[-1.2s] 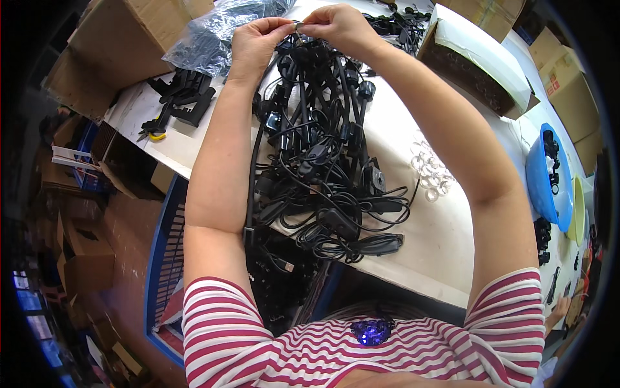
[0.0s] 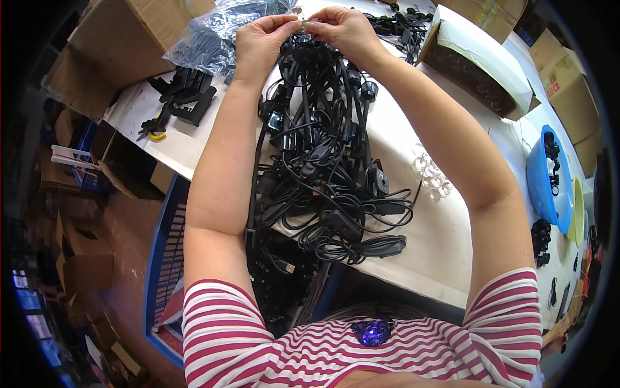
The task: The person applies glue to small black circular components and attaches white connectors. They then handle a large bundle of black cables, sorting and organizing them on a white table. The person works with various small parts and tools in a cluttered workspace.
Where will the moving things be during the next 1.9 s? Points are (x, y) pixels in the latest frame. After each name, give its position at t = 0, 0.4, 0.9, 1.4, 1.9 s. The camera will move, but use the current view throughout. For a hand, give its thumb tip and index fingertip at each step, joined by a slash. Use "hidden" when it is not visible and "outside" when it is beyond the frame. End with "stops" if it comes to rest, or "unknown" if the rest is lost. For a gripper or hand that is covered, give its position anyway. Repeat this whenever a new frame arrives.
right hand: (305, 21)/(304, 25) (307, 19)/(318, 22) (306, 20)/(313, 22) (302, 28)/(306, 32) (309, 24)/(309, 30)

